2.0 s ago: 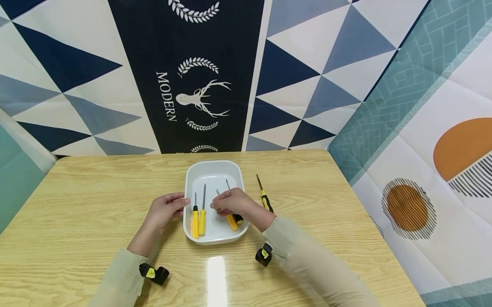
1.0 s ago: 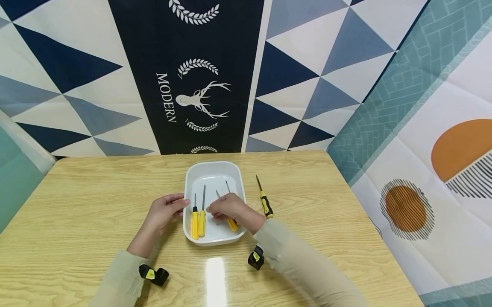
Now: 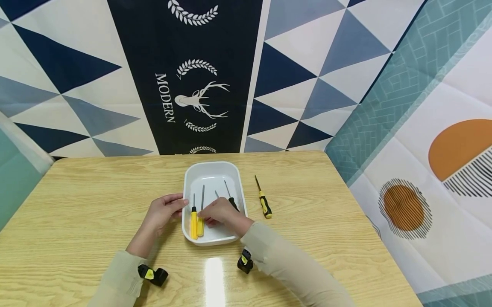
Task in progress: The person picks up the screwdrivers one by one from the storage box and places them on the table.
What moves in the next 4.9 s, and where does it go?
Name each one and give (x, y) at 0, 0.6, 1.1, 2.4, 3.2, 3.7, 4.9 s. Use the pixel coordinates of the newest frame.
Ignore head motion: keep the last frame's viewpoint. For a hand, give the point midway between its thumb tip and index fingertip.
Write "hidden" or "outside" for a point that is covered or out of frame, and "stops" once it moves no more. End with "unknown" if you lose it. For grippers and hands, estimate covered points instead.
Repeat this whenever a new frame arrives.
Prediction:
yellow screwdriver with long shaft: (201, 214) (201, 214) (202, 214) (206, 211) (210, 204) (214, 200) (229, 188)
right hand: (208, 217) (208, 217) (208, 218) (214, 215) (218, 208) (221, 202) (237, 191)

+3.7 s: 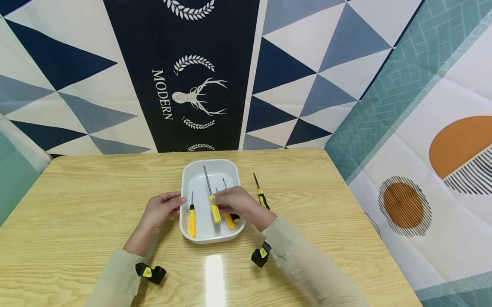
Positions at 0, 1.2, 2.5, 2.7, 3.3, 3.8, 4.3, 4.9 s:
yellow screwdriver with long shaft: (212, 198) (227, 186) (242, 184) (243, 183) (251, 182) (255, 183) (259, 184) (264, 186)
right hand: (219, 200) (235, 189) (249, 186) (252, 185) (259, 184) (264, 184) (268, 185) (273, 187)

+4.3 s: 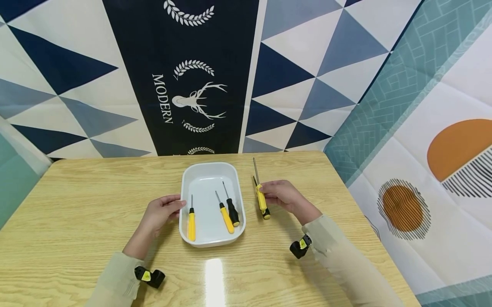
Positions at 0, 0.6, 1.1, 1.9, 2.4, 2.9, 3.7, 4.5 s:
yellow screwdriver with long shaft: (259, 187) (264, 189) (268, 191) (271, 193) (271, 195) stops
right hand: (268, 188) (273, 189) (276, 191) (279, 194) (279, 196) stops

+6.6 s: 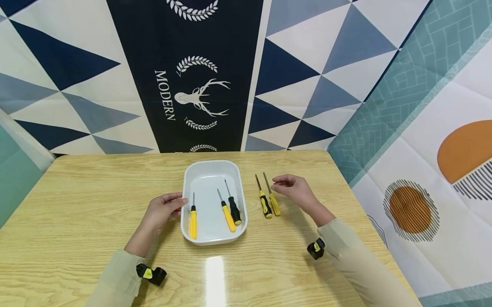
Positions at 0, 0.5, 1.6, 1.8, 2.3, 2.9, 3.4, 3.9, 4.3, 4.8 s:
right hand: (280, 184) (272, 186) (261, 192) (259, 192) (252, 194) (246, 195) (241, 197) (234, 199) (229, 200) (225, 201)

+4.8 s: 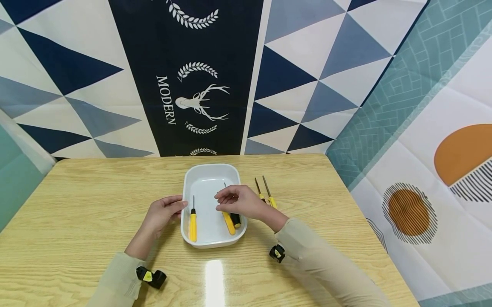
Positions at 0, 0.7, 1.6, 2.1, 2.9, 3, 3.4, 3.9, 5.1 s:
right hand: (225, 204) (220, 206) (216, 209) (214, 209) (212, 210) (211, 211) (210, 213) (208, 216) (201, 220)

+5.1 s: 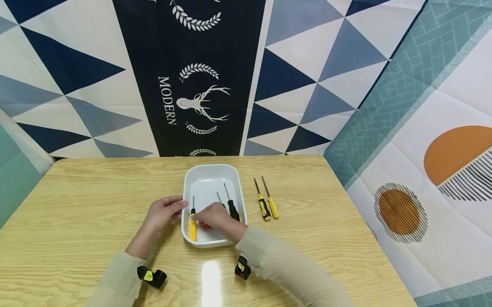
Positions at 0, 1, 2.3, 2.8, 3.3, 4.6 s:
yellow screwdriver with black collar: (193, 219) (192, 219) (192, 218) (195, 215) (199, 209) (212, 198)
right hand: (202, 220) (199, 223) (202, 224) (202, 220) (206, 213) (220, 201)

